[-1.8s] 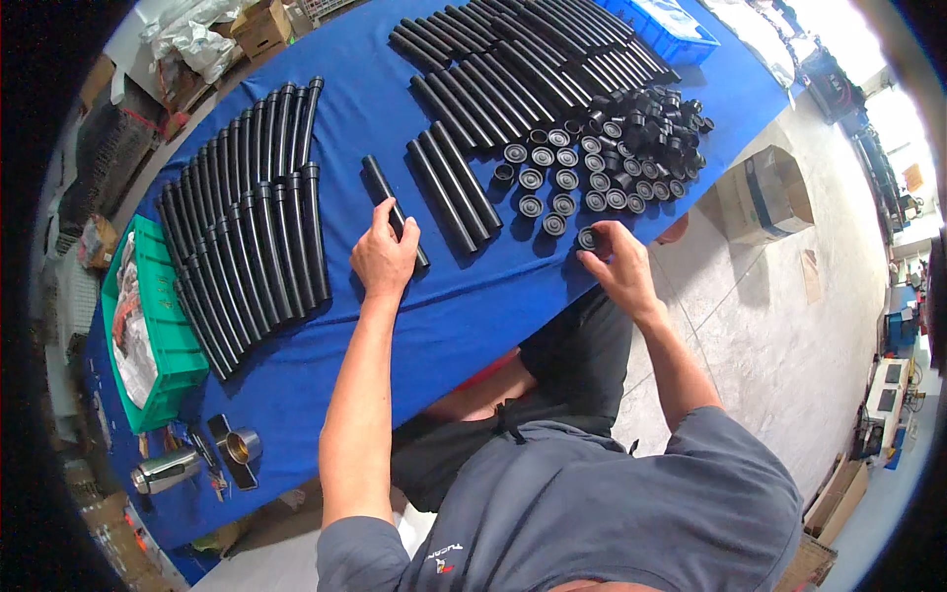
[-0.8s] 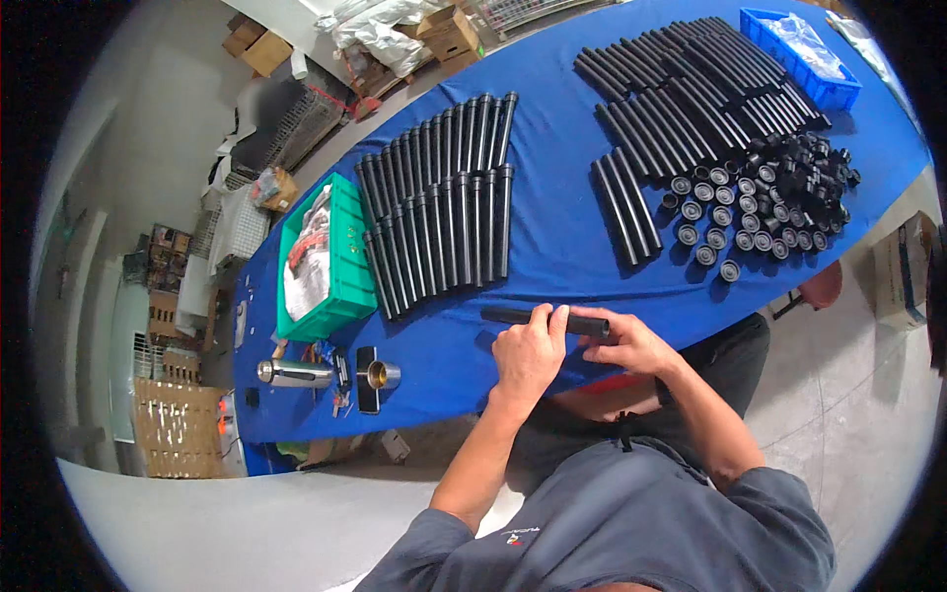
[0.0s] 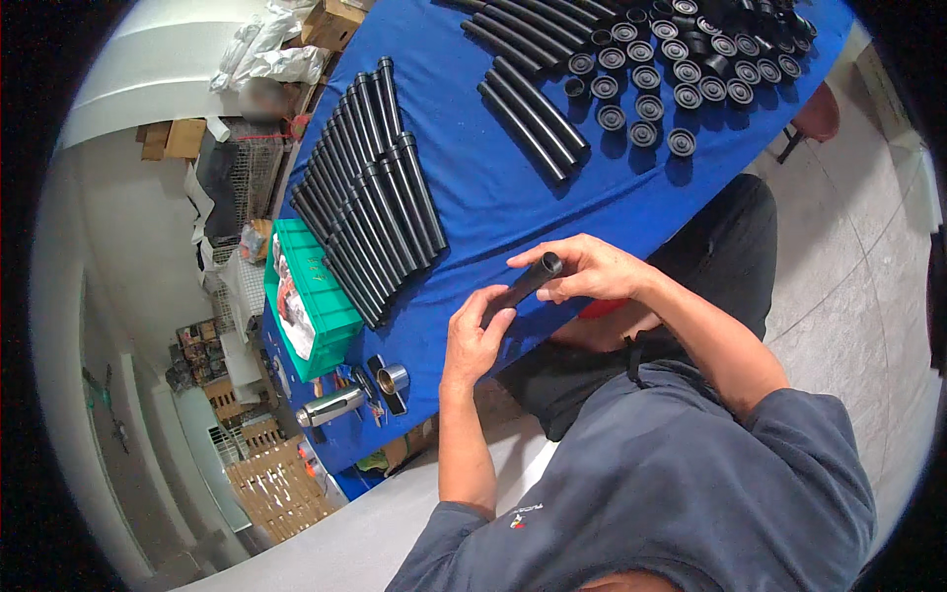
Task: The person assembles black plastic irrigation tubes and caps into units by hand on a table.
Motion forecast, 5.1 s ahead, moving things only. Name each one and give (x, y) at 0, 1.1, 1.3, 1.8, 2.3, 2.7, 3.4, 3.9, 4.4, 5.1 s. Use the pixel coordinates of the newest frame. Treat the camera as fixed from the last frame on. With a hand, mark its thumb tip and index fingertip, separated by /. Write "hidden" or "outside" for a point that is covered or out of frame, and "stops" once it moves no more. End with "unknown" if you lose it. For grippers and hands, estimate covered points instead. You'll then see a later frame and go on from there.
black plastic tube: (519, 289) (509, 288) (513, 283) (503, 274) (474, 267) (482, 269) (475, 271) (475, 271) (475, 269) (493, 262)
black plastic cap: (681, 142) (681, 142) (681, 142) (681, 142) (681, 142) (682, 137) (546, 231) (545, 242) (543, 242) (564, 239)
left hand: (507, 310)/(498, 289) (510, 307)/(498, 302) (516, 292)/(498, 273) (523, 308)/(515, 291) (494, 270)/(486, 245) (510, 273)/(493, 245) (496, 260)/(484, 248) (506, 257)/(491, 245) (507, 255)/(493, 243) (475, 266)/(471, 252)
right hand: (542, 297)/(509, 265) (545, 293)/(514, 269) (543, 293)/(511, 267) (535, 281)/(519, 258) (567, 262)/(566, 228) (674, 151)/(682, 118) (553, 248)/(537, 219) (555, 251)/(539, 227) (553, 251)/(537, 228) (556, 258)/(550, 227)

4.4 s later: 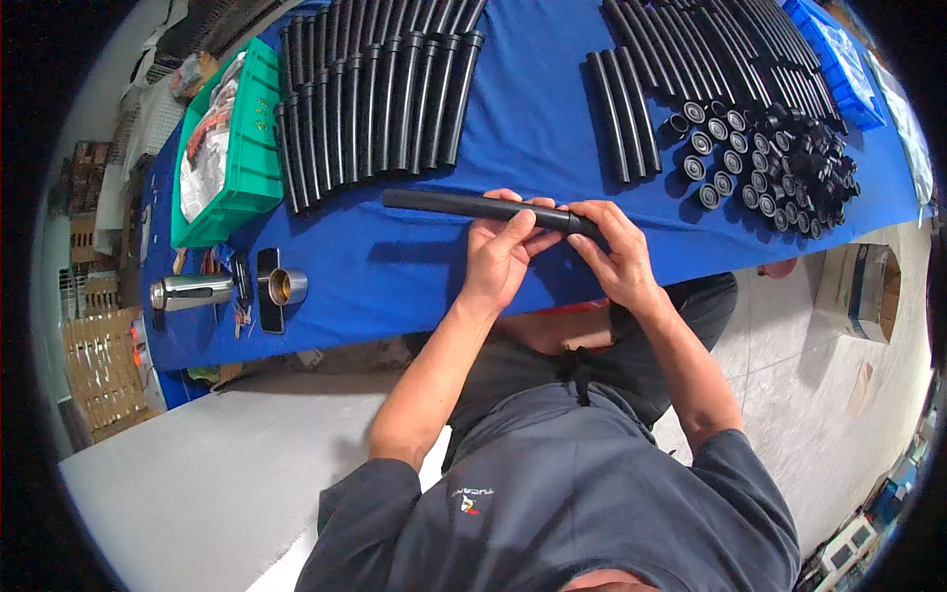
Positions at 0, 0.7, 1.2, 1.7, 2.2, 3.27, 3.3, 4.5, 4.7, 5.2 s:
black plastic cap: (579, 225) (589, 233) (589, 235) (588, 232) (586, 233) (562, 235) (561, 235) (577, 234) (578, 234) (560, 236)
left hand: (526, 215)/(517, 195) (478, 205)/(482, 189) (478, 208)/(481, 194) (478, 208)/(479, 195) (478, 209)/(481, 191) (459, 216)/(465, 199) (461, 217)/(467, 200) (485, 219)/(487, 202) (491, 219)/(491, 201) (475, 223)/(475, 200)
right hand: (574, 238)/(574, 208) (564, 245)/(572, 214) (564, 242)/(573, 212) (557, 244)/(568, 221) (558, 246)/(564, 218) (535, 246)/(543, 220) (536, 247)/(543, 222) (556, 241)/(562, 221) (556, 246)/(565, 222) (537, 245)/(546, 214)

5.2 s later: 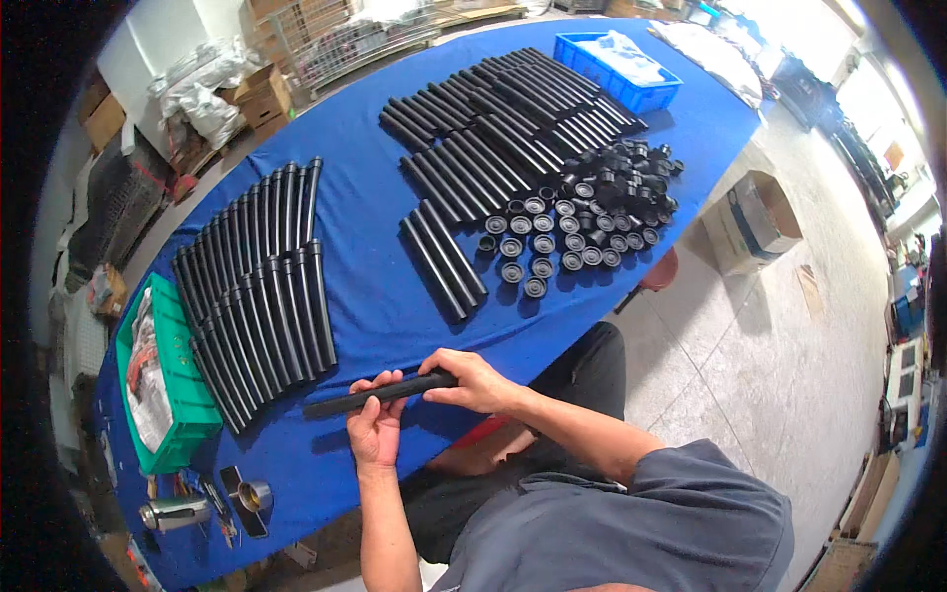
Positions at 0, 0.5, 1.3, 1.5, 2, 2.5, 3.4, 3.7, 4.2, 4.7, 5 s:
left hand: (374, 400)/(367, 381) (376, 399)/(369, 379) (367, 395)/(367, 378) (365, 396)/(364, 379) (365, 394)/(363, 376) (365, 395)/(365, 378) (369, 396)/(371, 379) (369, 394)/(372, 377) (369, 397)/(370, 379) (379, 391)/(382, 378) (419, 412)/(403, 395)
right hand: (428, 396)/(424, 369) (430, 391)/(428, 368) (428, 395)/(425, 370) (428, 397)/(424, 371) (427, 397)/(423, 371) (427, 394)/(425, 368) (426, 396)/(426, 372) (429, 394)/(428, 369) (427, 395)/(427, 372) (436, 385)/(437, 367) (438, 378)/(438, 368)

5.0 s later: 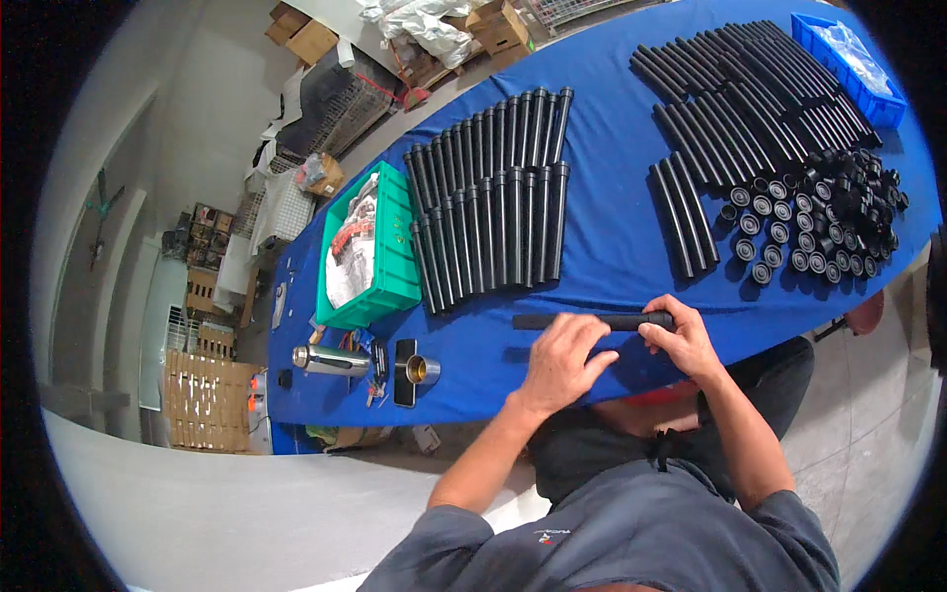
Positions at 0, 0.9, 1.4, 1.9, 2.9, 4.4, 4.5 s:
black plastic tube: (590, 321) (520, 231) (525, 226) stops
black plastic cap: (661, 321) (527, 174) stops
black plastic tube: (673, 221) (673, 221) (673, 221) (673, 221) (658, 216) (614, 280) (616, 283)
black plastic cap: (728, 215) (728, 215) (728, 215) (728, 215) (728, 215) (714, 295) (711, 297)
left hand: (611, 352)/(605, 330) (537, 215)/(526, 184) (545, 210)/(525, 180) (616, 275)/(605, 284) (609, 265)/(604, 273) (626, 274)/(623, 268) (613, 277)/(618, 264)
right hand: (642, 327)/(644, 317) (639, 324)/(641, 291) (640, 324)/(636, 307) (633, 327)/(634, 319) (668, 280)/(677, 250) (715, 304)/(723, 277) (720, 305)/(731, 267)

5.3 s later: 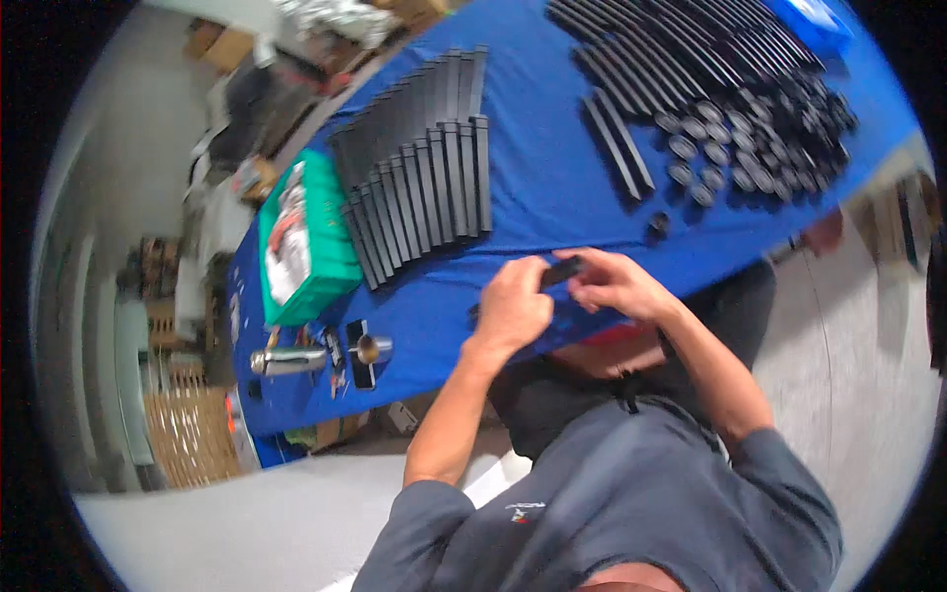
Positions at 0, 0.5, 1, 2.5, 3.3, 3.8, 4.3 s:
black plastic tube: (530, 286) (549, 296) (557, 287) (555, 282) (531, 285) (513, 254) (498, 257)
black plastic cap: (658, 225) (658, 225) (658, 225) (658, 225) (658, 225) (676, 221) (628, 224)
left hand: (539, 291)/(546, 272) (534, 310)/(525, 288) (539, 310)/(533, 273) (549, 305)/(545, 272) (528, 288)/(540, 265) (548, 256)/(533, 235) (530, 254)/(526, 241)
right hand: (582, 290)/(563, 253) (582, 303)/(564, 280) (577, 300)/(566, 274) (578, 292)/(567, 273) (582, 288)/(587, 279) (676, 236)/(689, 206) (625, 229)/(624, 214)

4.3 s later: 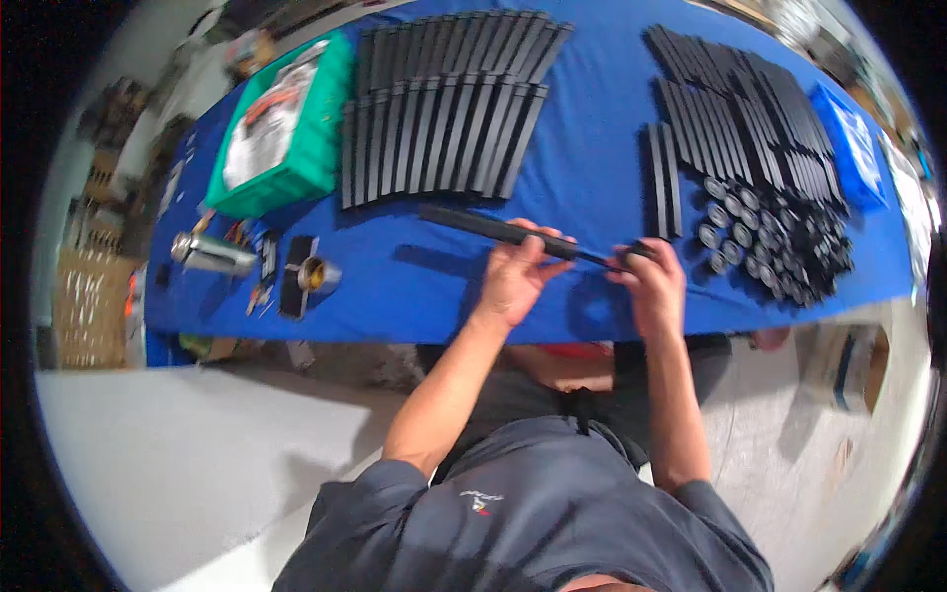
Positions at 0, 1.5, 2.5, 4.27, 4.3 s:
black plastic tube: (499, 231) (518, 237) (530, 249) stops
black plastic cap: (633, 255) (602, 264) (611, 277) (595, 277) (596, 279)
left hand: (532, 242)/(530, 226) (554, 244)/(549, 233) (535, 253)/(537, 235) (522, 255)/(529, 237) (521, 254)/(529, 236)
right hand: (632, 258)/(633, 243) (589, 273)/(598, 246) (586, 285)/(596, 262) (570, 288)/(582, 263) (570, 287)/(582, 262)

